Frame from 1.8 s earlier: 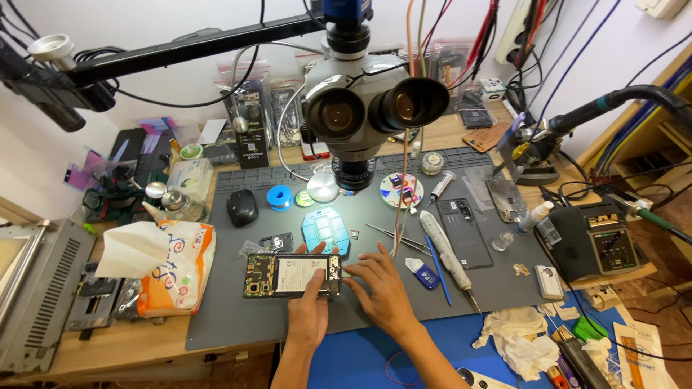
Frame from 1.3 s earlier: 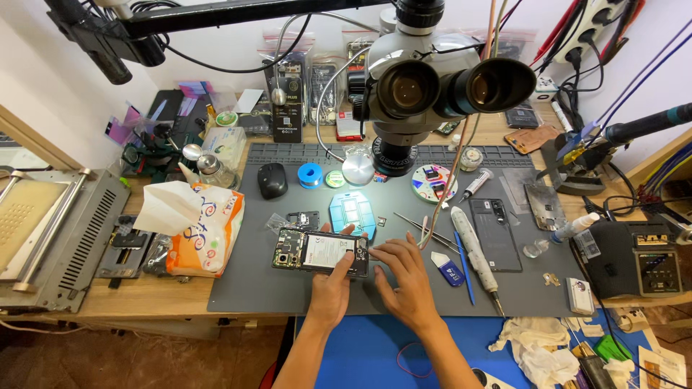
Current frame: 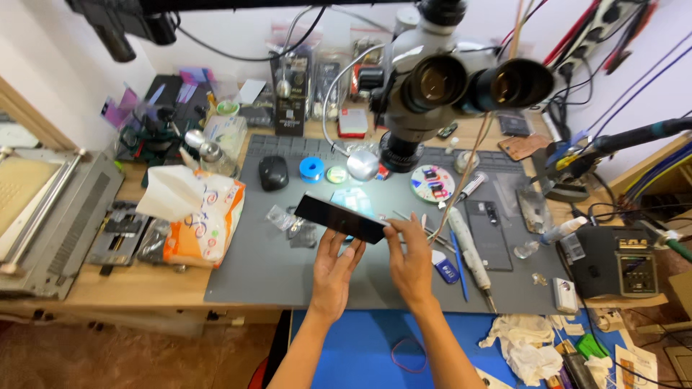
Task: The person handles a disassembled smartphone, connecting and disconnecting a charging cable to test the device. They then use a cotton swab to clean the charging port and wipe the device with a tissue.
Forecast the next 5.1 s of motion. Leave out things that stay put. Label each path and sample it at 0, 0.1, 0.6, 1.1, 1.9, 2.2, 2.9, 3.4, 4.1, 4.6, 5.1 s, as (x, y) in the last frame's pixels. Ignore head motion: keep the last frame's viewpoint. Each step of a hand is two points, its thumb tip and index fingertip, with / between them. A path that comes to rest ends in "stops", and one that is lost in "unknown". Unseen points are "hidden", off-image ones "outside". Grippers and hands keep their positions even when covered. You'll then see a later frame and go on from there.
disassembled smartphone: (341, 219) (335, 225) (325, 236) (328, 236) (342, 231) (344, 233) (336, 240) (334, 242) (328, 242) (327, 238) (328, 244)
pale green charging cable: (438, 229) (432, 230) (429, 224) (431, 224) (437, 231) (434, 236) (423, 236) (424, 234) stops
left hand: (351, 249)/(339, 217) (348, 247)/(341, 222) (342, 245)/(331, 224) (344, 245)/(332, 223) (359, 249)/(345, 231) (356, 249)/(347, 234) (354, 250)/(339, 228) stops
right hand: (386, 226)/(384, 220) (386, 238)/(381, 235) (371, 252)/(368, 240) (375, 255)/(375, 236) (391, 245)/(387, 235) (393, 245)/(388, 235) (384, 252)/(380, 243) (393, 258)/(389, 249) (438, 288)/(419, 285) unknown

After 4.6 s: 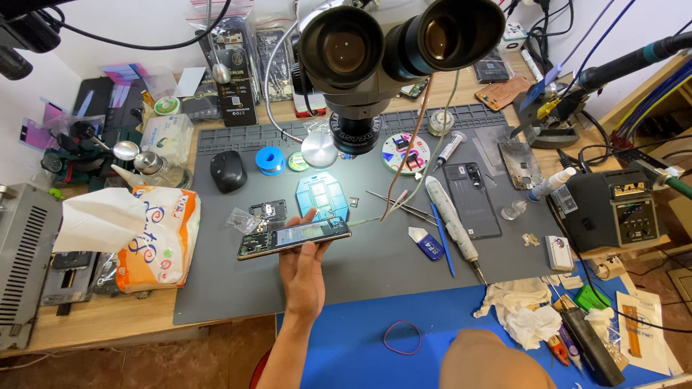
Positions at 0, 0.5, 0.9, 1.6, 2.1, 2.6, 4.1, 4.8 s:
disassembled smartphone: (294, 238) (296, 244) (296, 245) (315, 228) (309, 237) (303, 238) (297, 252) (252, 292)
pale green charging cable: (400, 205) (400, 205) (400, 205) (410, 213) (406, 216) (408, 206) (396, 213) (383, 227)
left hand: (308, 244)/(298, 222) (311, 250)/(300, 225) (313, 251)/(300, 226) (315, 243)/(319, 252) (320, 246)/(305, 222) (312, 244)/(299, 223) (310, 250)/(290, 231) (273, 303)/(253, 261)

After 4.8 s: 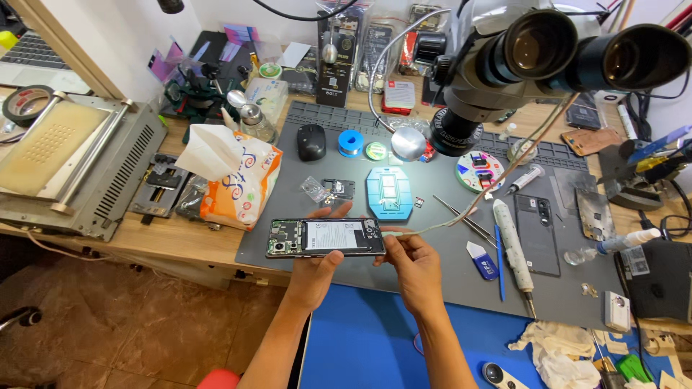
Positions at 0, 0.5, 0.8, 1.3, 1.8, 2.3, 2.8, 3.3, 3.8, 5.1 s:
disassembled smartphone: (325, 238) (298, 240) (271, 234) (247, 237) (233, 234) (236, 234) (230, 235) (282, 243) (308, 230) (316, 221)
pale green charging cable: (446, 223) (443, 223) (442, 230) (408, 181) (392, 117) (389, 156) (408, 186) (460, 244) (457, 234) (476, 206)
glass pump bottle with metal flip lid: (257, 123) (257, 123) (257, 123) (257, 123) (257, 123) (263, 123) (285, 126) (397, 239) stops
left hand: (344, 252)/(330, 212) (313, 249)/(306, 215) (280, 242)/(277, 210) (253, 241)/(247, 211) (241, 240)/(232, 209) (245, 239)/(235, 210) (238, 242)/(230, 208) (290, 251)/(286, 218) (317, 245)/(318, 207) (321, 237)/(330, 197)
right hand: (388, 237)/(386, 231) (387, 234)/(376, 237) (371, 249)/(371, 244) (308, 158)/(305, 165) (264, 97)/(268, 102) (250, 130)/(264, 111) (272, 133)/(291, 114) (384, 246)/(400, 230) (455, 274)/(467, 274) (412, 220)/(420, 214)

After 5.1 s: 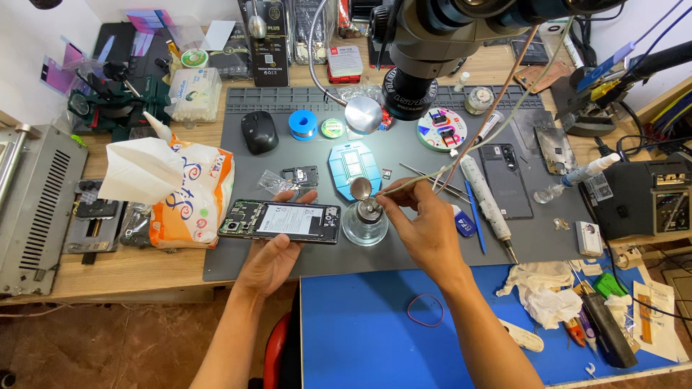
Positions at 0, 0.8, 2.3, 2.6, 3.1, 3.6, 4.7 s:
disassembled smartphone: (280, 221) (278, 223) (275, 250) (265, 236) (258, 232) (272, 237) (292, 248)
pale green charging cable: (443, 170) (450, 196) (442, 229) (426, 206) (420, 188) (420, 188) (433, 214)
glass pump bottle with metal flip lid: (367, 220) (367, 220) (367, 220) (367, 220) (363, 219) (386, 213) (390, 213)
left hand: (289, 238)/(290, 192) (279, 241)/(289, 194) (292, 283)/(289, 223) (280, 266)/(279, 206) (271, 251)/(267, 195) (287, 259)/(284, 201) (309, 274)/(301, 218)
right hand: (381, 199)/(388, 191) (395, 216)/(400, 211) (375, 258)/(378, 248) (369, 248)/(381, 232) (340, 236)/(372, 198) (366, 226)/(397, 195) (379, 245)/(374, 236)

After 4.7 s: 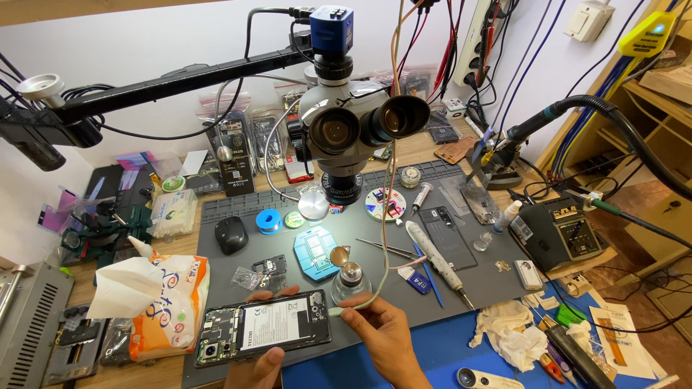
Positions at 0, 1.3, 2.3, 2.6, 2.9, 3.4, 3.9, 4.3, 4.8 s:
disassembled smartphone: (263, 327) (265, 331) (267, 329) (262, 320) (266, 309) (274, 290) (258, 318) (184, 321) (233, 318)
pale green charging cable: (385, 274) (378, 271) (379, 264) (378, 257) (373, 265) (369, 264) (373, 274) (391, 263) (387, 265)
left hand: (280, 348)/(270, 299) (285, 352)/(272, 299) (285, 349)/(273, 300) (276, 335)/(272, 293) (273, 313)/(272, 297) (272, 304)/(273, 301) (277, 317)/(269, 292) (199, 319)/(202, 294) (195, 321)/(251, 293)
right hand: (344, 312)/(340, 305) (339, 317)/(334, 309) (341, 316)/(335, 301) (342, 313)/(334, 300) (341, 315)/(332, 307) (343, 308)/(338, 303) (333, 323)/(324, 317) (375, 303)/(372, 295) (371, 313)/(373, 313)

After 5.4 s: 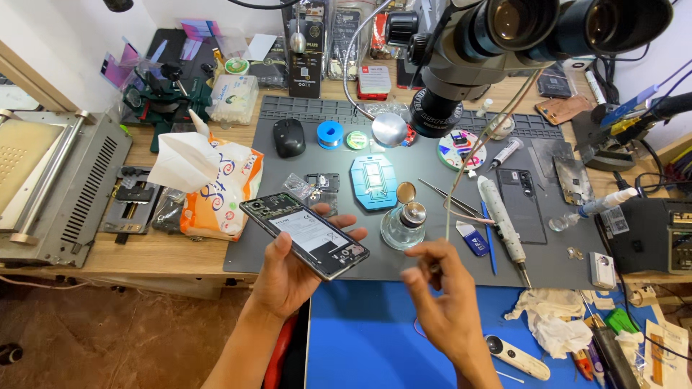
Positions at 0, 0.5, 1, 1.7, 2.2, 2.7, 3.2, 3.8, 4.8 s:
pale green charging cable: (448, 218) (432, 210) (442, 208) (449, 226) (443, 221) (458, 216) (457, 215) (456, 215) (454, 198)
left hand: (286, 234)/(326, 211) (290, 247)/(332, 219) (265, 229)/(319, 211) (275, 233)/(321, 210) (284, 235)/(321, 208) (295, 247)/(319, 206) (310, 254)/(316, 207) (319, 253)/(318, 210) (339, 260)/(326, 213)
right hand: (408, 270)/(406, 252) (385, 267)/(402, 240) (455, 271)/(449, 223) (398, 279)/(396, 265) (395, 274)/(395, 262) (392, 269)/(391, 261) (392, 265)/(393, 256) (392, 263)/(391, 252) (391, 258)/(387, 248)

